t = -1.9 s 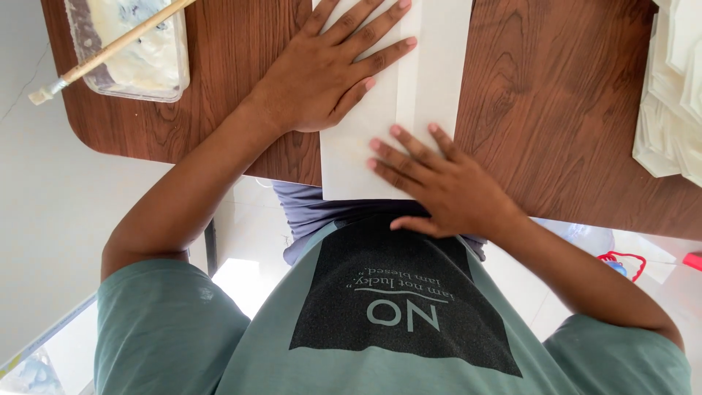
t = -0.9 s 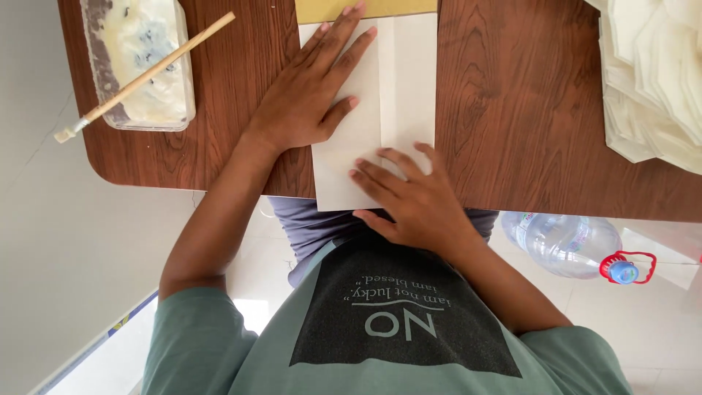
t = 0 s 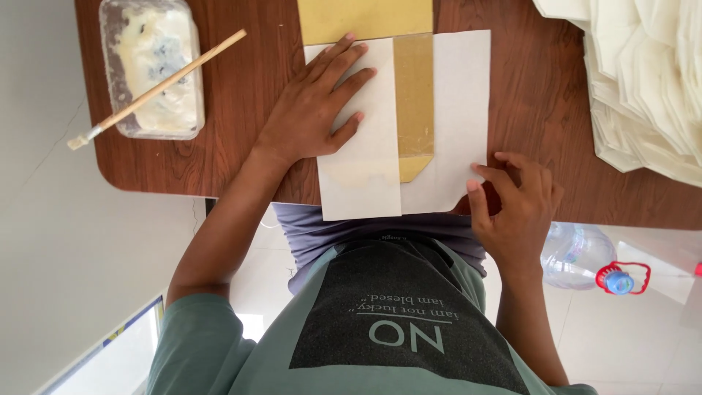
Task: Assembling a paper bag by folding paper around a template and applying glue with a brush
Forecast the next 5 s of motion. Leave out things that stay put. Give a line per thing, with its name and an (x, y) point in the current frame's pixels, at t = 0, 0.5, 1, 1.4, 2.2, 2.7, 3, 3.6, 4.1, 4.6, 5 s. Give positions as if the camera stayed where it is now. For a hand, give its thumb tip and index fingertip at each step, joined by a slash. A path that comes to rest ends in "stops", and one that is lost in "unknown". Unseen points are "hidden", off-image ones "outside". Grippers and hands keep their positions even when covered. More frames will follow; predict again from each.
long wooden glue brush: (158, 89) (158, 89) (139, 99) (133, 77) (317, 76) (277, 119) (261, 124) (286, 93) (253, 97) (253, 71) (239, 16)
clear plastic tub of glue: (152, 69) (152, 69) (152, 69) (143, 83) (189, 98) (187, 98) (190, 97) (192, 97) (195, 97) (197, 97) (211, 99)
left hand: (363, 108)/(371, 74) (194, 150)/(180, 146) (229, 129)/(121, 142) (225, 143)/(123, 149) (264, 159)/(162, 156) (256, 158)/(162, 160) (258, 159)/(165, 160) (258, 161)/(164, 160) (257, 160)/(162, 164) (256, 161)/(164, 165) (269, 161)/(177, 166)
right hand: (473, 179)/(476, 170) (407, 148)/(403, 137) (152, 97)/(137, 84) (161, 68)/(123, 80) (293, 70)/(302, 64) (231, 128)/(235, 128) (216, 129)/(224, 123) (242, 99)/(247, 96) (205, 106)/(207, 102) (199, 86)/(214, 91) (199, 32)/(216, 47)

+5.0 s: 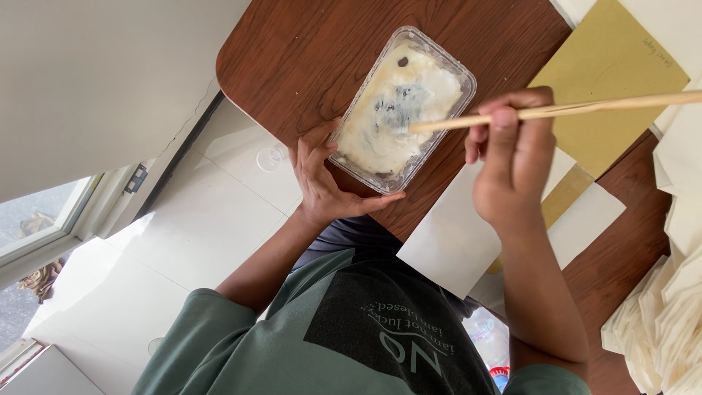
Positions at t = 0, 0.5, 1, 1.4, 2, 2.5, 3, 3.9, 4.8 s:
long wooden glue brush: (532, 113) (497, 204) (564, 189) outside outside (605, 328) (587, 314) (629, 285) (567, 329)
left hand: (404, 192)/(334, 149) (403, 193)/(335, 148) (406, 190)/(340, 141) (409, 238)/(378, 184) (501, 256)/(548, 191) (498, 265)/(549, 186) stops
right hand: (504, 108)/(487, 113) (450, 193)/(441, 180) (575, 187)/(561, 171) outside outside/(697, 287) (593, 308)/(575, 283) (568, 293)/(555, 272) (596, 258)/(584, 239) (555, 311)/(550, 289)

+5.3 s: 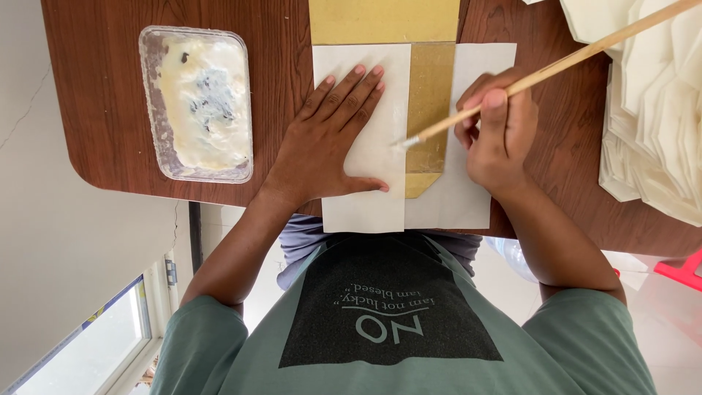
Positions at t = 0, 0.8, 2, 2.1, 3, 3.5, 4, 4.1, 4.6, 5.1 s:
long wooden glue brush: (526, 82) (473, 166) (524, 85) (508, 103) (480, 142) (489, 147) (551, 30) (550, 48) (541, 76) (482, 186)
right hand: (494, 94)/(469, 102) (446, 151)/(447, 133) (467, 78)/(457, 64) (459, 81)/(458, 66) (455, 123)/(451, 109) (449, 130)/(443, 120) (510, 33)/(484, 42) (504, 42)/(485, 43) (486, 64)/(467, 65) (446, 169)/(444, 146)

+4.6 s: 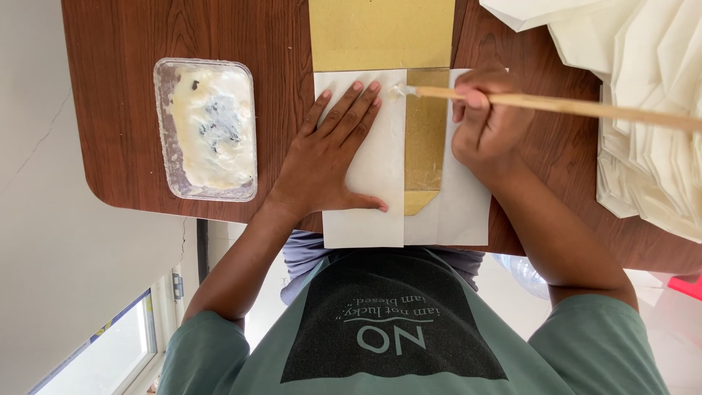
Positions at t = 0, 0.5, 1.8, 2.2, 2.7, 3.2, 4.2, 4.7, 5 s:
long wooden glue brush: (526, 101) (474, 205) (500, 219) (491, 121) (459, 272) (507, 207) (536, 214) (507, 241) (482, 258)
right hand: (475, 90)/(457, 91) (439, 189)/(437, 167) (455, 202)/(439, 198) (461, 129)/(446, 127) (437, 260)/(431, 232) (478, 209)/(458, 200) (522, 210)/(509, 205) (475, 225)/(466, 210) (449, 241)/(435, 221)

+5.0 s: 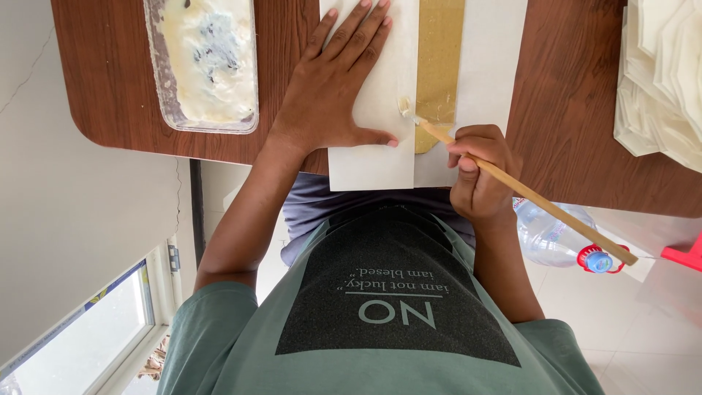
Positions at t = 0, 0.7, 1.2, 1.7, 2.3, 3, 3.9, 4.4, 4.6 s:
long wooden glue brush: (505, 178) (526, 112) (527, 96) (504, 159) (537, 106) (525, 173) (518, 196) (538, 177) (537, 169)
left hand: (405, 147)/(390, 19) (406, 150)/(388, 19) (406, 149)/(390, 18) (405, 146)/(391, 17) (404, 155)/(392, 19) (394, 95)/(394, 22) (381, 85)/(391, 24) (325, 108)/(281, 67) (275, 105)/(138, 91)
right hand: (470, 159)/(453, 146) (486, 112)/(466, 120) (494, 100)/(471, 113) (469, 139)/(456, 123) (486, 107)/(465, 112) (476, 167)/(461, 159) (472, 180)/(455, 168) (537, 175)/(513, 155) (527, 164)/(509, 149)

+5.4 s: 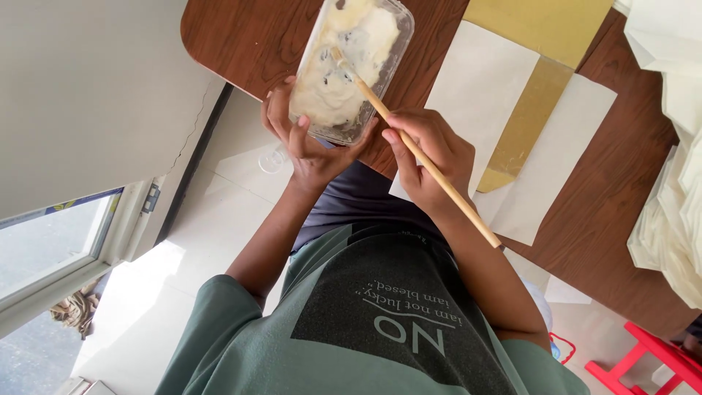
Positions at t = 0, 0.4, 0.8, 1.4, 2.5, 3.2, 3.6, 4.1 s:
long wooden glue brush: (406, 139) (431, 164) (438, 180) (574, 196) (551, 290) (569, 296) (569, 289) (571, 287)
clear plastic tub of glue: (351, 66) (355, 69) (356, 69) (353, 57) (345, 52) stops
folded white paper sheet: (496, 129) (496, 129) (496, 129) (496, 129) (498, 149) stops
left hand: (375, 114)/(306, 114) (375, 118)/(313, 115) (374, 119)/(317, 116) (377, 107)/(318, 62) (486, 166)/(494, 107) (484, 169)/(494, 106) stops
right hand: (389, 127)/(389, 119) (415, 150)/(409, 138) (418, 164)/(415, 154) (575, 186)/(564, 184) (531, 266)/(518, 253) (552, 272)/(537, 256) (544, 263)/(527, 248) (540, 263)/(523, 249)

